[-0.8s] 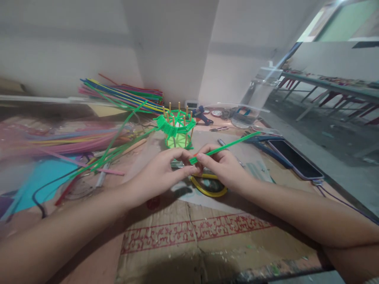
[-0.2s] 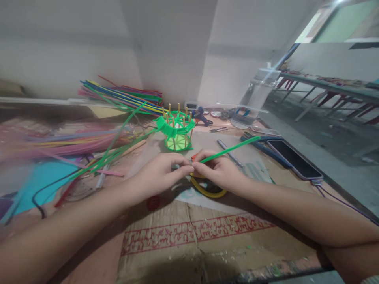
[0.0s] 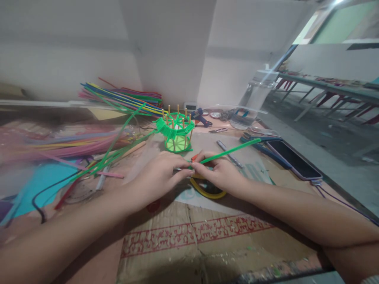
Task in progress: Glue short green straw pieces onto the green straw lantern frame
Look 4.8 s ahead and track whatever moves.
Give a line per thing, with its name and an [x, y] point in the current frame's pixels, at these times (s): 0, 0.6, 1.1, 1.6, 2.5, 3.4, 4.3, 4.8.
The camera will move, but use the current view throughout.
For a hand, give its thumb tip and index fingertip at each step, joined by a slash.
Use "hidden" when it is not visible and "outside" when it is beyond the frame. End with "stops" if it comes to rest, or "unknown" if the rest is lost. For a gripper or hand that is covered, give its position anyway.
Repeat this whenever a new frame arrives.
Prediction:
long green straw: [227, 151] [206, 127] [188, 94] [186, 76] [209, 117] [191, 118] hidden hidden
scissors with yellow and red handles: [203, 181] [203, 181] [198, 174] [202, 163] [205, 166] [205, 167] [200, 168] [200, 167]
short green straw piece: [186, 155] [182, 149] [160, 125] [158, 121] [175, 143] [174, 145] [181, 154] [184, 157]
left hand: [192, 170]/[194, 171] [182, 154]/[179, 162] [163, 131]/[160, 142] [160, 128]/[157, 140] [172, 148]/[171, 158] [174, 147]/[171, 156] [180, 152]/[174, 163] [186, 160]/[182, 168]
right hand: [192, 165]/[194, 170] [195, 173]/[194, 166] [203, 178]/[191, 168] [195, 174]/[190, 157] [196, 185]/[191, 165] [196, 181]/[192, 166] [200, 174]/[188, 160] [197, 150]/[191, 150]

